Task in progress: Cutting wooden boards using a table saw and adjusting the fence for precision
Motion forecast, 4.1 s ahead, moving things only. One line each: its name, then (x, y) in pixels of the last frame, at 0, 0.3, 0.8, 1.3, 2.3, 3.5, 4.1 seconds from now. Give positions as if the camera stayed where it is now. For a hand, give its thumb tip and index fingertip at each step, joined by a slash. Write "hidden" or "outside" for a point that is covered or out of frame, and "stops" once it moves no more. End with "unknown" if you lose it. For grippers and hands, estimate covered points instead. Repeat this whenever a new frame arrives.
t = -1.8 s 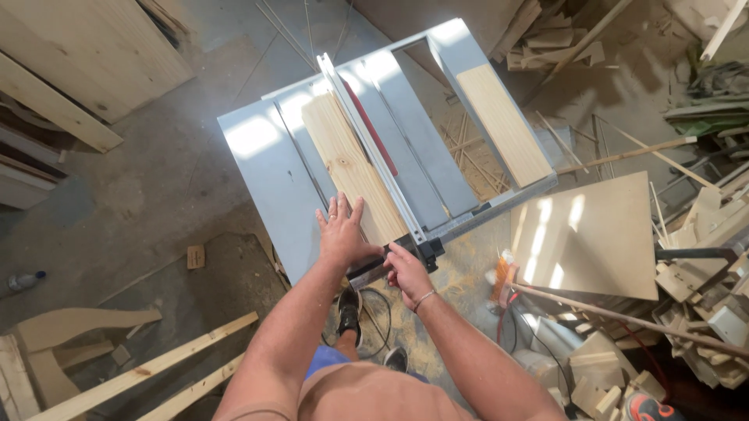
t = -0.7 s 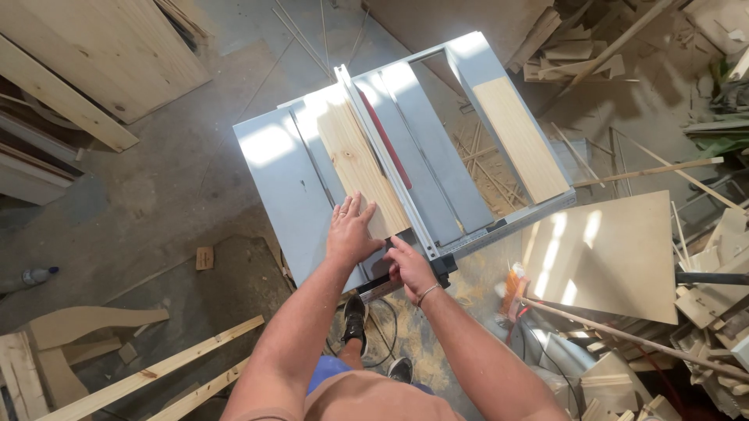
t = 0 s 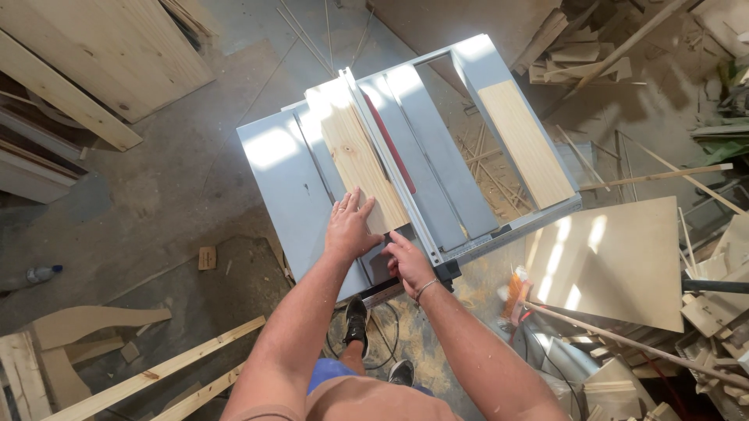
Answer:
wide pine board with a knot: (356, 157) (355, 153) (353, 149) (350, 144) (343, 131) (342, 125) (335, 116)
left hand: (382, 241)/(373, 201) (381, 237)/(371, 197) (378, 232)/(369, 192) (377, 226)/(367, 186) (374, 210)/(358, 174) (367, 193)/(354, 158) (365, 191)/(353, 156)
right hand: (389, 245)/(393, 233) (387, 242)/(392, 230) (386, 235)/(389, 224) (384, 230)/(388, 219) (378, 223)/(383, 207) (336, 72)/(343, 69) (339, 68)/(344, 75)

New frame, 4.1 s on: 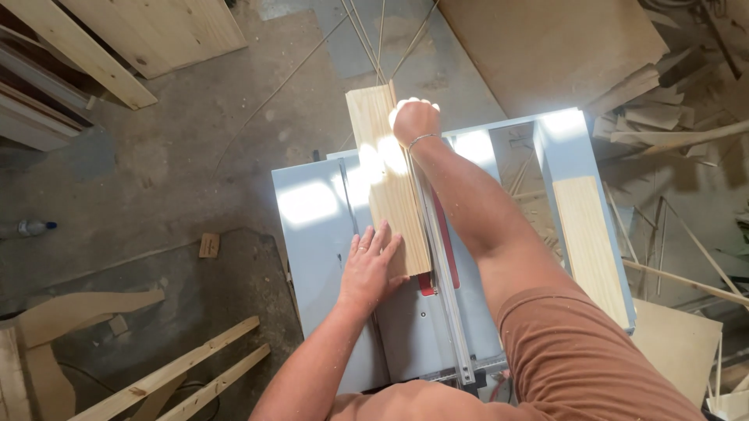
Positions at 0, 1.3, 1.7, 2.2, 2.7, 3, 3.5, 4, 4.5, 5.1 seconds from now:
wide pine board with a knot: (390, 185) (372, 148) (358, 147) (355, 164) (350, 210) (343, 249) (335, 276) (338, 303) (338, 303) (338, 312)
pair of thin wood strips: (417, 193) hidden (582, 176) (583, 231) (583, 224) (583, 223) (593, 273) stops
left hand: (406, 281)/(400, 236) (374, 243)/(372, 202) (373, 238)/(347, 199) (361, 254)/(339, 217) (352, 307)/(325, 264) (351, 344)/(321, 304) (342, 382)/(314, 336) (341, 420)/(325, 370) (339, 420)/(326, 369) outside/(326, 379)

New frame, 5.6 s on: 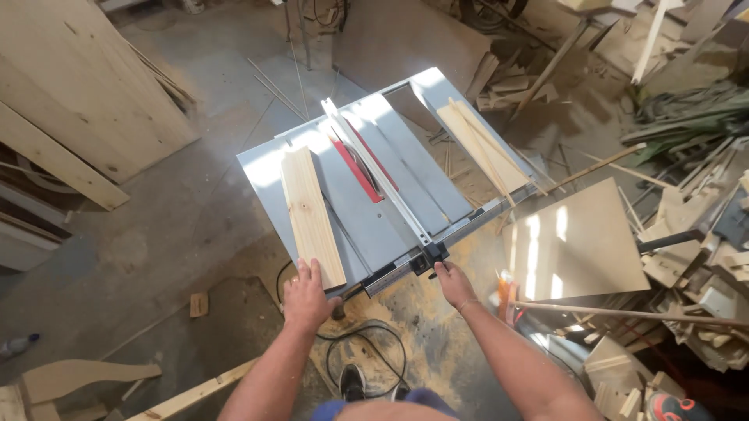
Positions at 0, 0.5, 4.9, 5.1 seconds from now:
left hand: (342, 302)/(313, 262) (418, 228)/(392, 219) outside outside

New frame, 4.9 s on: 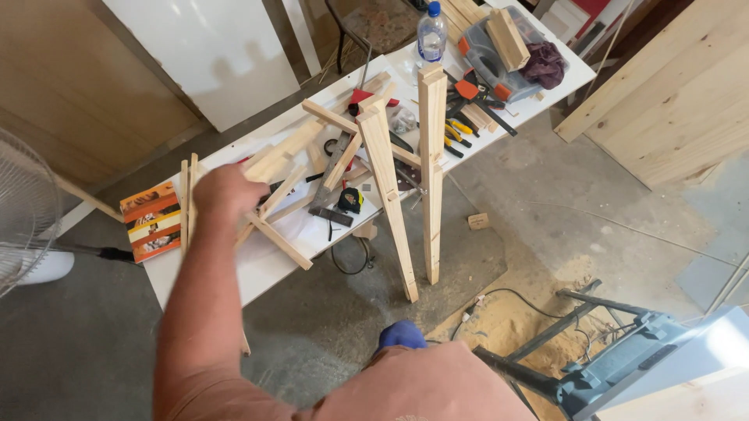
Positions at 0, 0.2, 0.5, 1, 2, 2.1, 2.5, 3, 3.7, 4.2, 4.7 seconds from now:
wide pine board with a knot: (691, 400) (691, 400) (691, 400) (691, 400) (691, 400) (691, 400) (691, 400) (713, 411) (711, 406) (726, 414) (726, 414)
narrow notched wooden piece: (279, 154) (257, 115) (327, 82) (561, 280) outside outside outside outside outside stops
left hand: (262, 190)/(247, 183) (240, 165)/(227, 157) (301, 170)/(343, 162) (572, 346)/(578, 342) outside outside outside outside outside/(701, 407) stops

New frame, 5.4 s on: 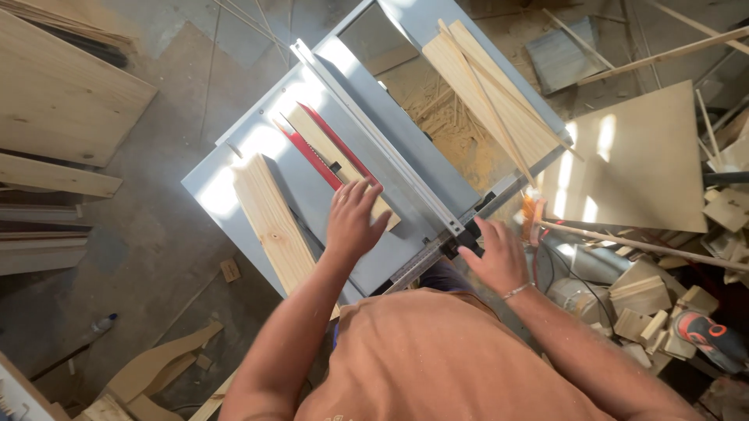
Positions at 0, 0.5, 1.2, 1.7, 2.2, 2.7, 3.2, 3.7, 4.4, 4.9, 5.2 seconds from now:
metal table saw rip fence: (378, 138) (370, 148) (358, 154) stops
left hand: (390, 213)/(381, 186) (435, 232)/(421, 196) (429, 238)/(406, 207) (430, 238)/(405, 208) (428, 239)/(404, 209) (426, 236)/(404, 206) (353, 156)/(343, 131) (348, 153)/(341, 131) (338, 150)/(325, 127) (362, 172)/(327, 142) (363, 175)/(329, 143)
right hand: (462, 250)/(476, 219) (465, 267)/(469, 247) (447, 280)/(452, 256) (447, 279)/(452, 253) (446, 278)/(451, 254) (445, 281)/(452, 254) (445, 277)/(451, 255) (446, 274)/(452, 253) (443, 279)/(454, 251) (425, 256)/(436, 228) (422, 249)/(434, 238)

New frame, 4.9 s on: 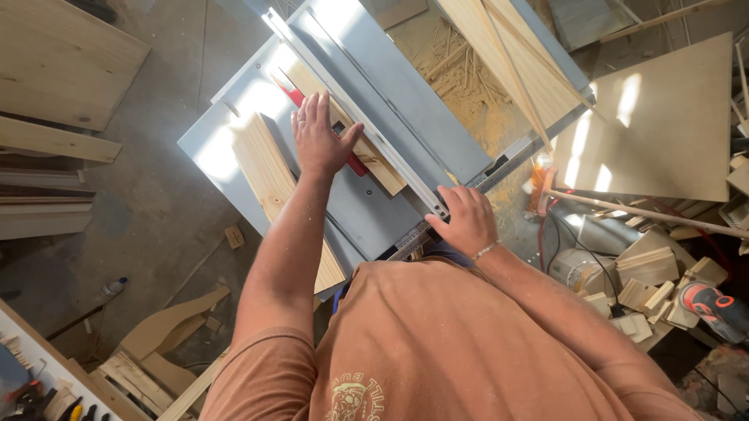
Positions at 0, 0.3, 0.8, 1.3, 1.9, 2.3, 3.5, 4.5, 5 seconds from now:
left hand: (364, 127)/(326, 93) (365, 131)/(329, 94) (366, 132)/(334, 93) (367, 132)/(333, 93) (367, 131)/(333, 92) (366, 131)/(333, 92) (365, 132)/(332, 93) (392, 154)/(349, 104) (399, 158)/(351, 108)

